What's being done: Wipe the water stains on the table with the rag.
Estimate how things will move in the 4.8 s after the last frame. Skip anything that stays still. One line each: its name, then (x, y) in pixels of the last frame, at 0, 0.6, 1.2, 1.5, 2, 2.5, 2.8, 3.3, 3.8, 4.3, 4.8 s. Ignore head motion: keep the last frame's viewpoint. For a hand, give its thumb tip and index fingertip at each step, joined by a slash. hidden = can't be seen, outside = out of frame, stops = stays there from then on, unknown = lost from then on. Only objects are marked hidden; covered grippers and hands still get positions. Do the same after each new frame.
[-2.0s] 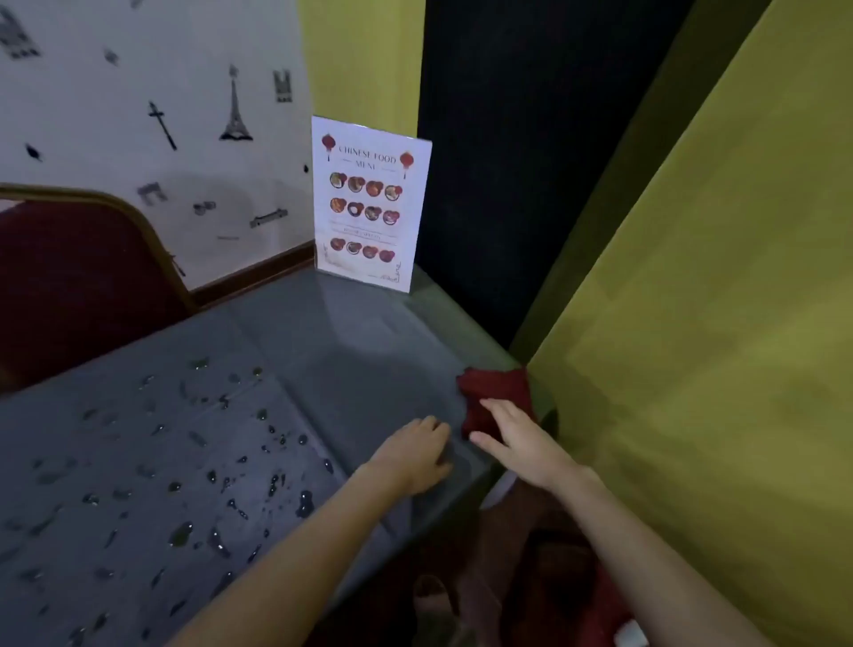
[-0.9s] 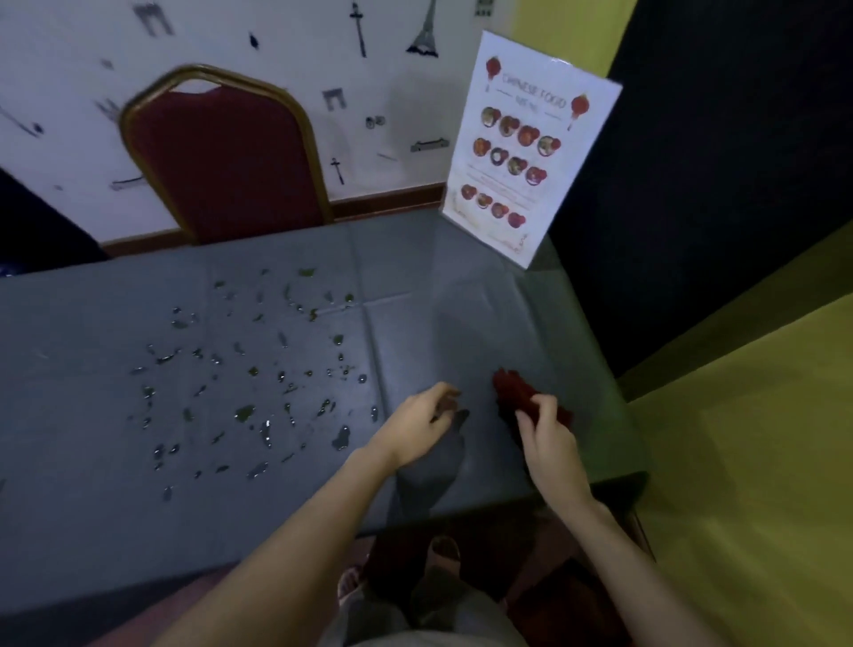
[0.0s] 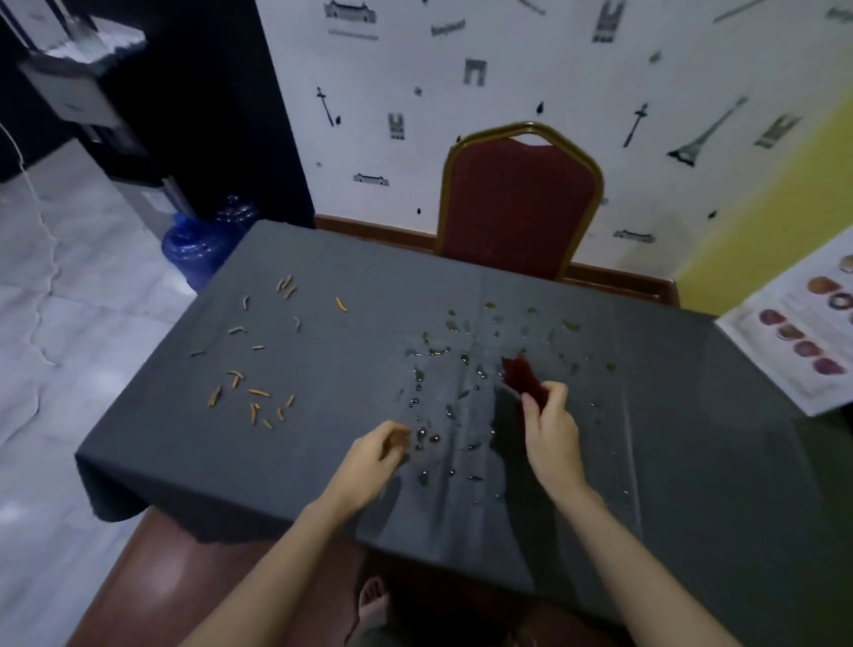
dark red rag: (524, 380) (398, 434) (525, 463) (481, 445) (497, 461) (418, 448) (496, 419) (455, 401) (408, 372) (510, 340) (411, 368)
left hand: (398, 445)/(408, 436) (348, 438)/(354, 414) (368, 435)/(366, 407) (368, 433)/(369, 402) (366, 429)/(368, 401) (345, 390)/(353, 371) (346, 388)/(351, 369) (345, 388)/(352, 368) (346, 389)/(352, 367) (349, 382)/(354, 364) (335, 364)/(344, 342)
right hand: (529, 395)/(535, 391) (367, 472)/(380, 423) (513, 505)/(503, 455) (437, 472)/(444, 436) (484, 496)/(482, 457) (442, 483)/(417, 445) (474, 447)/(476, 417) (468, 426)/(455, 396) (389, 404)/(388, 379) (504, 370)/(497, 342) (431, 389)/(409, 369)

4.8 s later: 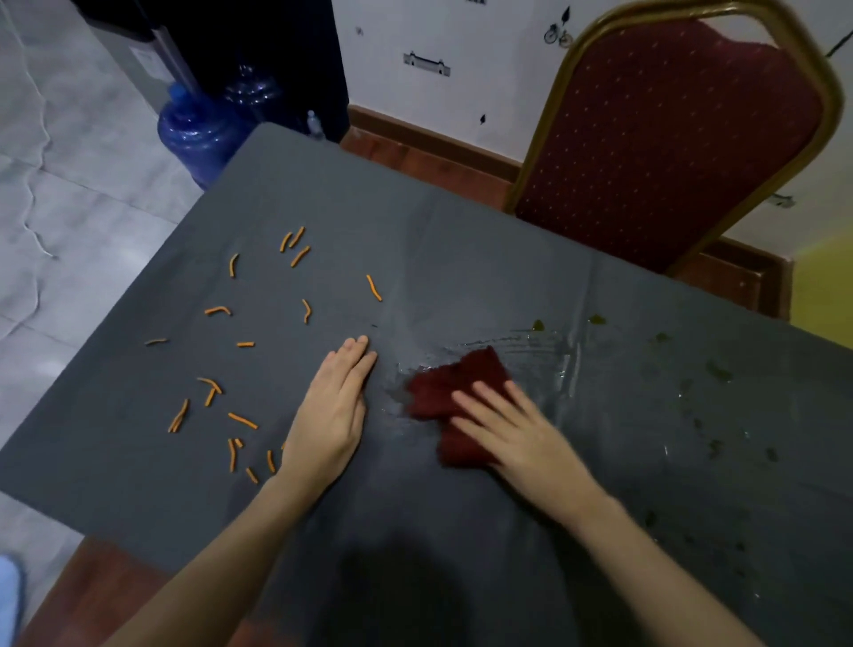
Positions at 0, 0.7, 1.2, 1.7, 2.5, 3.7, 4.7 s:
dark red rag: (462, 404) (461, 365) (456, 350) (552, 296) (444, 379) (677, 580) outside
left hand: (353, 392)/(368, 353) (363, 392)/(368, 351) (393, 371)/(396, 333) (389, 366)/(396, 331) (365, 460)/(359, 415) (447, 556)/(455, 501) (533, 594)/(524, 536)
right hand: (490, 449)/(460, 410) (492, 409)/(470, 363) (450, 395)/(438, 353) (521, 334)/(522, 305) (418, 439)/(407, 399) outside/(649, 590) outside

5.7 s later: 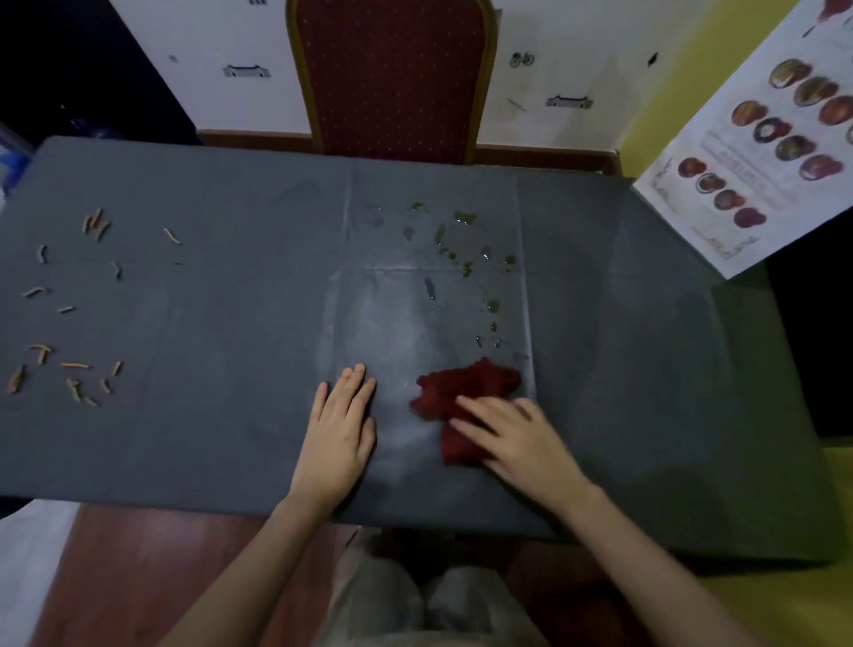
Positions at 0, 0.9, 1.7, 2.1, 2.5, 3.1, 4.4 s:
dark red rag: (467, 407) (541, 341) (519, 260) (380, 264) (504, 217) (456, 216) (425, 201)
left hand: (369, 415)/(368, 380) (350, 301)/(346, 275) (315, 251)/(311, 229) (316, 249)/(310, 228) (314, 250)/(309, 230) (315, 250)/(309, 229) (288, 249)/(289, 222)
right hand: (491, 453)/(467, 409) (528, 378)/(530, 337) (509, 285)/(514, 262) (374, 299)/(369, 266) (490, 246)/(500, 223) (470, 246)/(452, 215) (439, 229)/(424, 201)

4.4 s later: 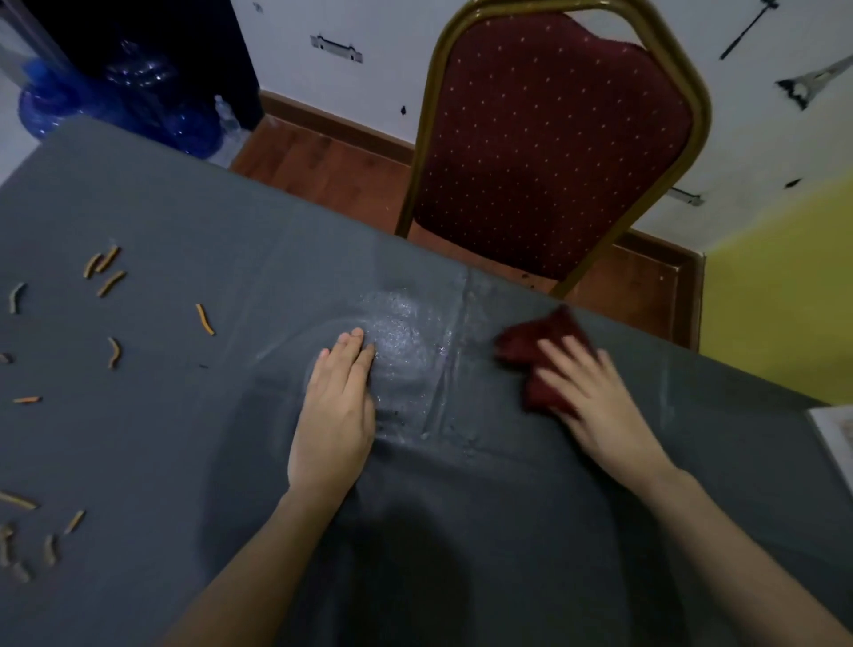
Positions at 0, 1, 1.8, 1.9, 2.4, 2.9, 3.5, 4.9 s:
dark red rag: (545, 358) (485, 424) (312, 453) (309, 440) (306, 396) (473, 427) (628, 598) outside
left hand: (355, 386)/(365, 346) (287, 468)/(304, 424) (224, 451)/(238, 410) (215, 454)/(235, 410) (218, 454)/(239, 408) (226, 462)/(238, 415) outside/(355, 582) outside
right hand: (553, 400)/(545, 361) (429, 468)/(446, 424) (318, 507)/(305, 470) (336, 477)/(313, 454) (326, 448)/(312, 409) (433, 464)/(446, 429) (594, 640)/(609, 594) outside

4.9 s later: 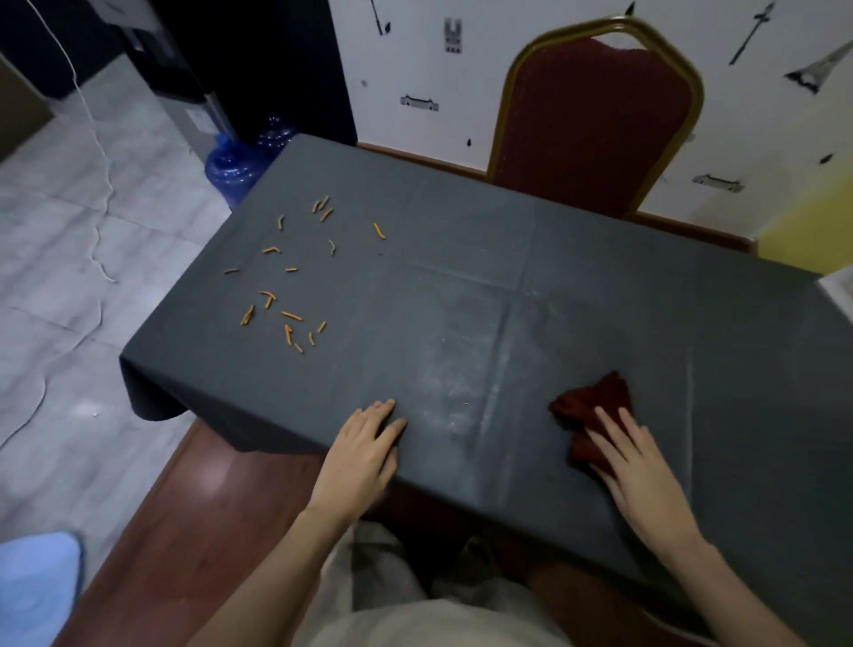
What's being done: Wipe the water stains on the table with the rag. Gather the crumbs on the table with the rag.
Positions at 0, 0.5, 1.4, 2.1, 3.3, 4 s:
dark red rag: (593, 418) (382, 396) (282, 369) (305, 304) (246, 368) (267, 289)
orange stick crumbs: (296, 280) (296, 280) (286, 276) (296, 256) (295, 267) (304, 256)
left hand: (393, 450)/(398, 428) (253, 399)/(262, 392) (204, 320)/(203, 310) (207, 322)/(206, 314) (181, 306)/(202, 292) (178, 302)/(201, 282)
right hand: (599, 461)/(594, 427) (352, 425)/(369, 406) (267, 415)/(257, 375) (291, 340)/(286, 315) (215, 419)/(216, 369) (243, 316)/(252, 290)

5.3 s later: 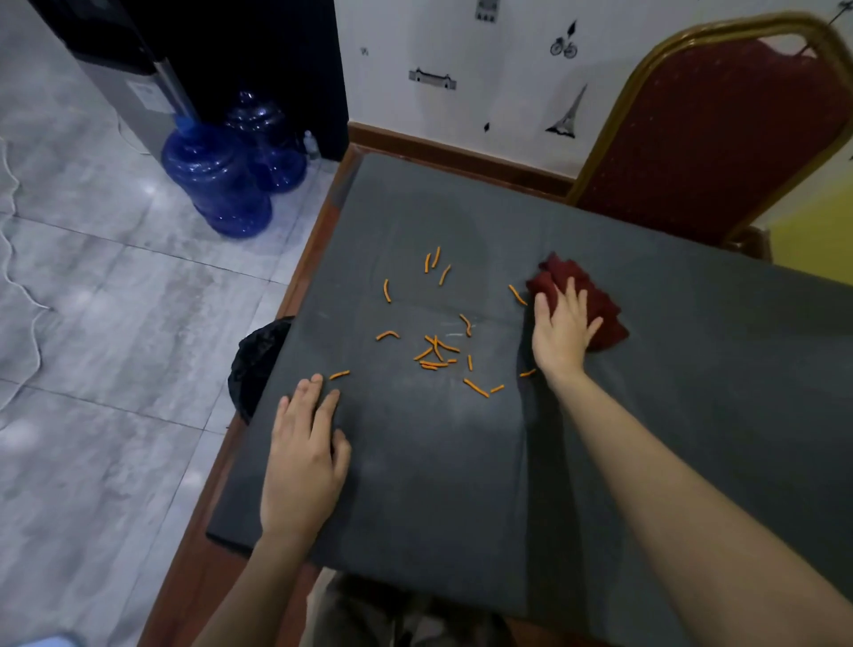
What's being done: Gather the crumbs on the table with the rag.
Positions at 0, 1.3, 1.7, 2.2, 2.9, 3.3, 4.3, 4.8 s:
dark red rag: (577, 303) (517, 383) (556, 338) (491, 249) (486, 304) (429, 251) (389, 310) (395, 295)
orange stick crumbs: (437, 347) (443, 347) (444, 351) (447, 354) (439, 352) (434, 349) (437, 368) (472, 362)
right hand: (542, 300)/(557, 284) (471, 410)/(480, 379) (528, 333)/(539, 319) (460, 265)/(461, 240) (480, 306)/(469, 300) (404, 259)/(410, 245) (376, 342)/(371, 332) (362, 309)/(363, 299)

